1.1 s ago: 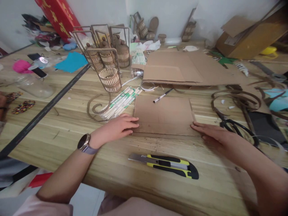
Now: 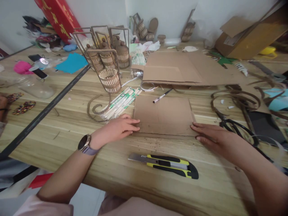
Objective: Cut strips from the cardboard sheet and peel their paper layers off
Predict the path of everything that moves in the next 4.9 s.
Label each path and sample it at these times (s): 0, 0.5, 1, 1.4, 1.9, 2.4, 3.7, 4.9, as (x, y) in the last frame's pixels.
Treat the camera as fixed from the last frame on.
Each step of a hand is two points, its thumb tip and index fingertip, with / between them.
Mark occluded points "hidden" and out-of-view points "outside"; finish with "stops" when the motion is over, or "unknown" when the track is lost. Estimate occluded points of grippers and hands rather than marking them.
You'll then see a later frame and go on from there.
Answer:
black and clear pen: (162, 96) (162, 96) (162, 96) (162, 96) (162, 96) (162, 96) (204, 120) (211, 137)
narrow cardboard strip: (169, 129) (169, 129) (169, 129) (169, 129) (169, 129) (170, 129) (175, 129) (173, 130)
left hand: (132, 130)/(139, 131) (132, 130)/(139, 131) (131, 130)/(139, 131) (132, 130)/(138, 131) (143, 128)/(160, 131) (146, 129)/(167, 130) (149, 127)/(172, 130) (147, 126)/(170, 130)
right hand: (198, 135)/(189, 127) (198, 134)/(189, 127) (198, 133)/(189, 127) (198, 133)/(189, 126) (198, 133)/(188, 126) (198, 133)/(189, 127) (192, 115)/(186, 116) (197, 133)/(192, 134)

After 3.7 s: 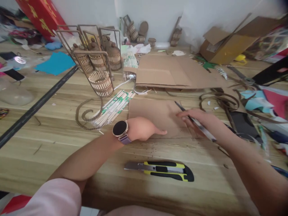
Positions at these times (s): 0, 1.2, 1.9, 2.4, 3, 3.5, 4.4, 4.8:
black and clear pen: (196, 122) (202, 138) (211, 132) (201, 106) (215, 138) (185, 143) (222, 143) (232, 147)
left hand: (144, 132)/(166, 132) (142, 130)/(164, 133) (143, 130)/(165, 132) (139, 132)/(160, 131) (140, 131)/(163, 132) (143, 132)/(165, 133) stops
right hand: (184, 117)/(178, 119) (189, 134)/(184, 135) (196, 129)/(188, 124) (181, 98)/(175, 99) (191, 131)/(192, 132) (169, 140)/(168, 142) (199, 137)/(201, 141) (206, 138)/(208, 142)

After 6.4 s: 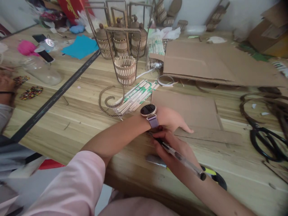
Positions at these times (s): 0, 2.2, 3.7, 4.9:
yellow and black utility knife: (185, 170) (185, 170) (185, 170) (175, 166)
black and clear pen: (177, 155) (187, 161) (277, 166) (208, 93)
narrow cardboard strip: (195, 133) (195, 134) (195, 133) (193, 112)
left hand: (167, 126)/(193, 133) (168, 128)/(193, 134) (165, 127)/(192, 133) (180, 117)/(179, 115)
right hand: (157, 141)/(153, 139) (166, 146)/(160, 143) (238, 153)/(236, 150) (180, 175)/(176, 161)

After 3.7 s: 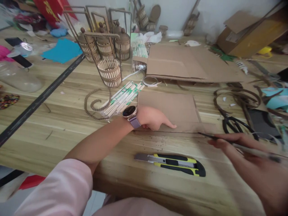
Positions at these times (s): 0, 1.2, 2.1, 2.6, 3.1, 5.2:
yellow and black utility knife: (171, 163) (162, 160) (199, 161) (204, 172) hidden (244, 132)
black and clear pen: (238, 147) (186, 90) stops
narrow cardboard strip: (178, 127) (175, 109) (175, 110) stops
left hand: (151, 125)/(176, 128) (164, 114)/(164, 113) (167, 112)/(166, 112) (167, 112)/(166, 112) (173, 118)/(174, 106) (172, 119)/(175, 106)
right hand: (212, 141)/(212, 139) (166, 168)/(163, 156) (190, 147)/(183, 149) (192, 159)/(180, 147) unknown

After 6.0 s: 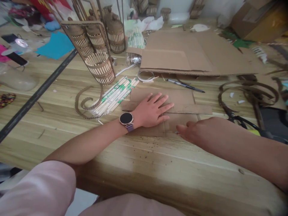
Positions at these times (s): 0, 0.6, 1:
yellow and black utility knife: (179, 133) (214, 137) (247, 140)

